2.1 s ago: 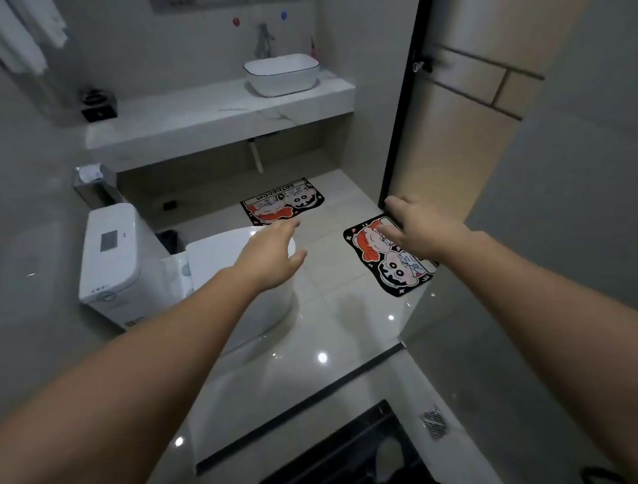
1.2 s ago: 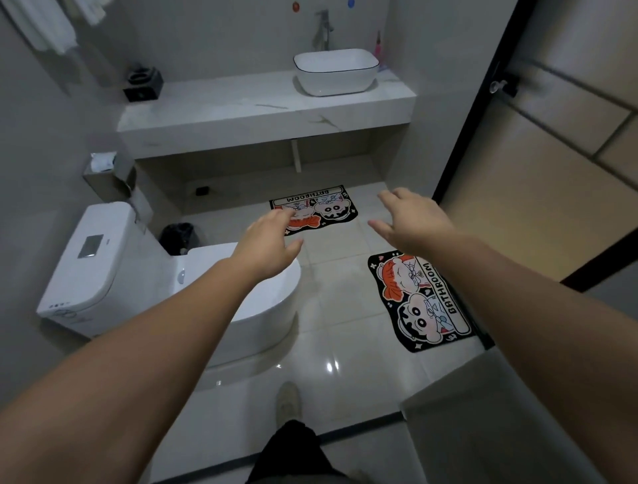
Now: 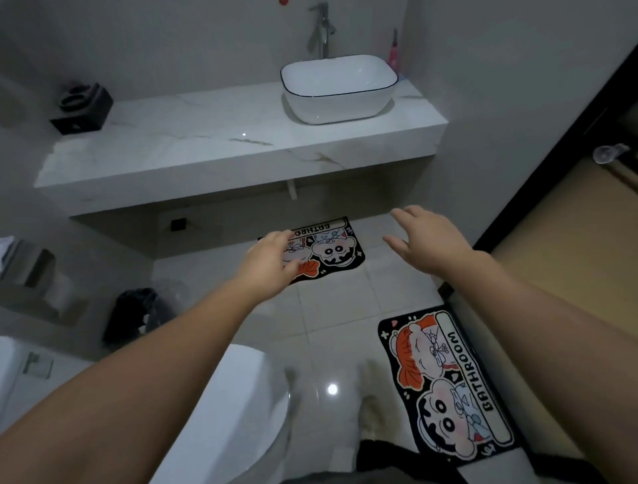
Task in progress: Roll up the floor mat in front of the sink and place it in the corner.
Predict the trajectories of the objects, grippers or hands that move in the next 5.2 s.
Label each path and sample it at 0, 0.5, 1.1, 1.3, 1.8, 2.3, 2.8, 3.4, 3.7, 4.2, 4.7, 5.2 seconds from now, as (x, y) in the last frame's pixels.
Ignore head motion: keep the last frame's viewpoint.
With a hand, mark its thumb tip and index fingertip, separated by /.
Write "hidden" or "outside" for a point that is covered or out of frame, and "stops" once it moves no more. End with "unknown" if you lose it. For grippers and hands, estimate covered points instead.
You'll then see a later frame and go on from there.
black cartoon bathroom mat: (312, 250) (312, 250) (312, 250) (312, 250) (312, 250) (312, 250) (312, 250) (311, 254) (311, 252) (313, 238) (309, 225) (311, 227)
left hand: (302, 254)/(291, 226) (300, 208)/(289, 190) (280, 171)/(275, 159) (286, 174)/(284, 165) (295, 192)/(295, 187) (298, 226)/(297, 218) (305, 238)/(306, 229) (312, 234)/(314, 223) (311, 235)/(315, 224) (313, 214)/(316, 210) (311, 207)/(310, 204) (313, 209)/(311, 207)
right hand: (384, 232)/(392, 206) (374, 180)/(376, 168) (342, 155)/(348, 153) (347, 162)/(354, 160) (351, 182)/(354, 184) (337, 222)/(338, 219) (336, 238)/(337, 235) (348, 241)/(352, 241) (341, 238)/(344, 233) (323, 214)/(315, 206) (319, 203)/(316, 203) (325, 209)/(314, 204)

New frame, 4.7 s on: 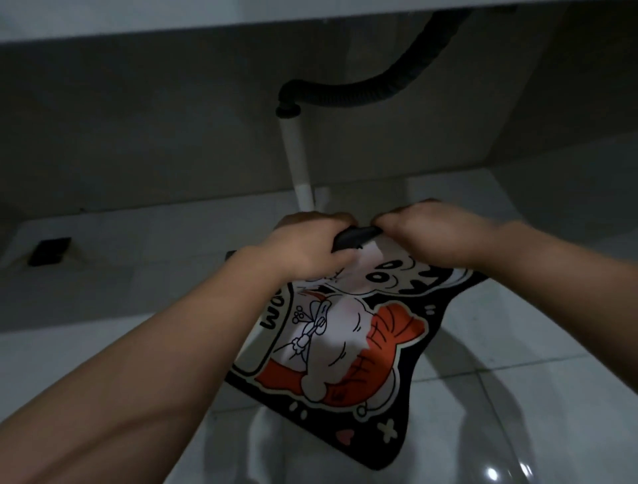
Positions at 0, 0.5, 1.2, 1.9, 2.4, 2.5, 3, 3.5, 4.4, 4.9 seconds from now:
black cartoon bathroom mat: (344, 314) (351, 317) (352, 324) (355, 321) (360, 326) (358, 320) (358, 317) (363, 318) (362, 299) (363, 293)
left hand: (358, 248)/(352, 237) (363, 257)/(356, 245) (344, 257)/(348, 252) (344, 258)/(354, 245) (337, 260)/(346, 256) (334, 253)/(346, 248) (343, 273)/(347, 257) (346, 286)/(348, 255) (342, 280)/(345, 258) (343, 276)/(348, 248)
right hand: (392, 234)/(378, 232) (411, 258)/(366, 235) (395, 279)/(386, 264) (374, 265)/(376, 247) (377, 255)/(370, 243) (376, 272)/(367, 245) (386, 260)/(375, 243) (382, 264)/(376, 248) (387, 273)/(374, 254) (388, 272)/(378, 255)

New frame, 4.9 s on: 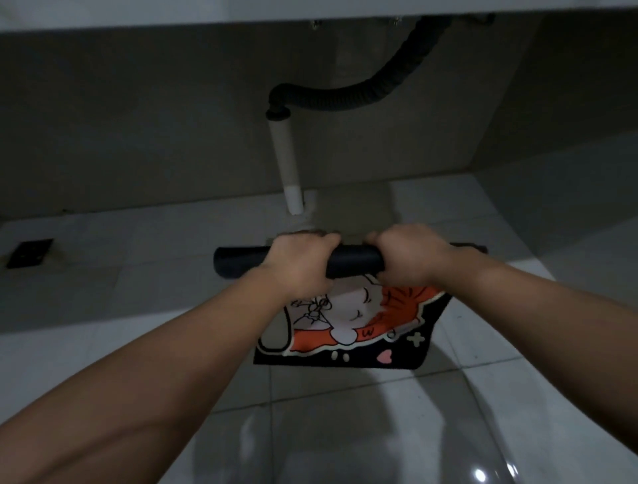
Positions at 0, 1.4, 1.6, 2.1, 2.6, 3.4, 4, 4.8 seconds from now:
black cartoon bathroom mat: (351, 289) (352, 275) (355, 282) (348, 273) (347, 267) (350, 271) (352, 267) (386, 273)
left hand: (332, 274)/(337, 246) (327, 269)/(336, 246) (343, 291)/(342, 247) (330, 274)/(337, 252) (339, 286)/(333, 260) (334, 291)/(331, 266) (339, 288)/(339, 250) (358, 280)/(361, 262)
right hand: (375, 269)/(366, 254) (371, 296)/(358, 263) (375, 269)/(361, 251) (371, 298)/(352, 255) (370, 270)/(357, 248) (378, 278)/(362, 251) (381, 276)/(369, 248) (426, 291)/(408, 265)

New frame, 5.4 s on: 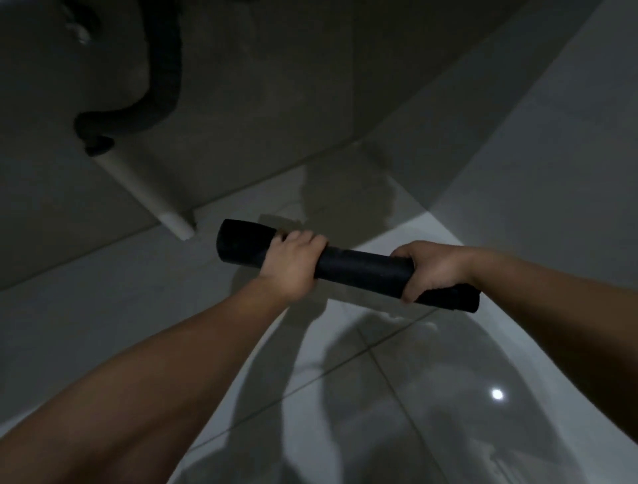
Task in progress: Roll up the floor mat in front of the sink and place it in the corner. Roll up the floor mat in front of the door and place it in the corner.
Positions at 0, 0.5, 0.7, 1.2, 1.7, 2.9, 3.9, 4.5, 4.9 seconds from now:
black cartoon bathroom mat: (347, 267) (449, 232) (447, 214) (437, 205) (444, 195) (447, 200) hidden hidden hidden
left hand: (317, 272)/(326, 243) (390, 261)/(401, 233) (410, 260)/(416, 230) (419, 258)/(431, 231) (424, 252)/(431, 220) (576, 380)/(621, 382) unknown
right hand: (404, 303)/(391, 279) (440, 270)/(443, 261) (434, 251)/(436, 243) (434, 245)/(440, 239) (453, 246)/(457, 226) outside unknown

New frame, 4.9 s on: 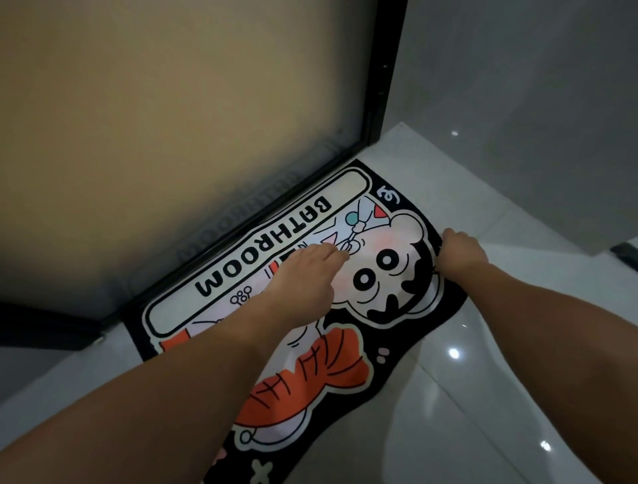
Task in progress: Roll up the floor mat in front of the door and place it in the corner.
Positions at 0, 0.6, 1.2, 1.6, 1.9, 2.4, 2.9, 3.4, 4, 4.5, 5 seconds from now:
black cartoon bathroom mat: (314, 314) (321, 337) (308, 348) (299, 344) (296, 343) (300, 343) (301, 347) (305, 336) (310, 342) (319, 337) (317, 326)
left hand: (325, 276)/(348, 245) (351, 249)/(363, 187) (310, 240)/(318, 217) (291, 227)/(309, 220) (312, 235)/(307, 211) (267, 235)/(287, 222) (318, 247)/(299, 220) (278, 230)/(296, 217) (317, 234)/(320, 220) (300, 246)/(311, 227) (297, 273)/(314, 217)
right hand: (441, 258)/(447, 248) (451, 235)/(410, 188) (331, 261)/(331, 247) (368, 228)/(329, 202) (398, 241)/(316, 191) (407, 254)/(335, 204) (388, 262)/(351, 207) (396, 265)/(370, 247) (362, 272)/(374, 246) (340, 262)/(347, 237) (369, 248)/(365, 238)

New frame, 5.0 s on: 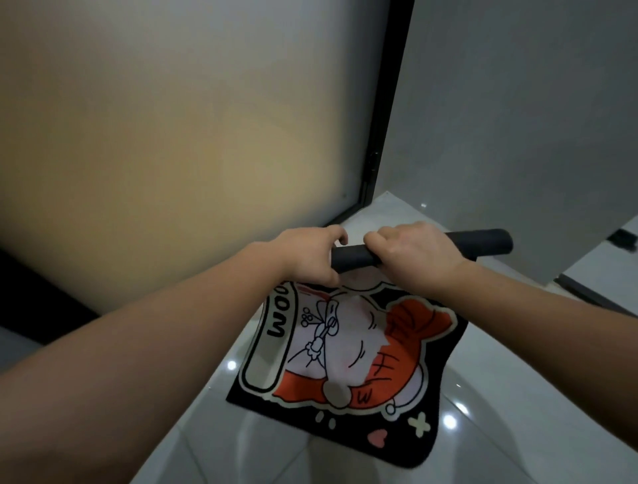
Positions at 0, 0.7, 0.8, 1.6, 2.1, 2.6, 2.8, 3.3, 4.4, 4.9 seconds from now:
black cartoon bathroom mat: (349, 324) (353, 316) (356, 313) (356, 298) (348, 283) (354, 276) (354, 274) (352, 269) (335, 265) (351, 264)
left hand: (339, 278)/(347, 241) (352, 271)/(355, 243) (351, 277)/(358, 239) (347, 280)/(350, 256) (345, 250)/(348, 238) (339, 276)/(344, 259) (338, 257)/(341, 244) (346, 286)/(347, 257) (330, 265)/(337, 244) (340, 283)/(337, 264)
right hand: (386, 260)/(385, 251) (379, 259)/(378, 251) (384, 252)/(378, 245) (377, 252)/(375, 245) (371, 283)/(369, 260) (381, 255)/(377, 248) (367, 271)/(366, 251) (378, 255)/(373, 250) (360, 282)/(357, 260) (374, 265)/(369, 252)

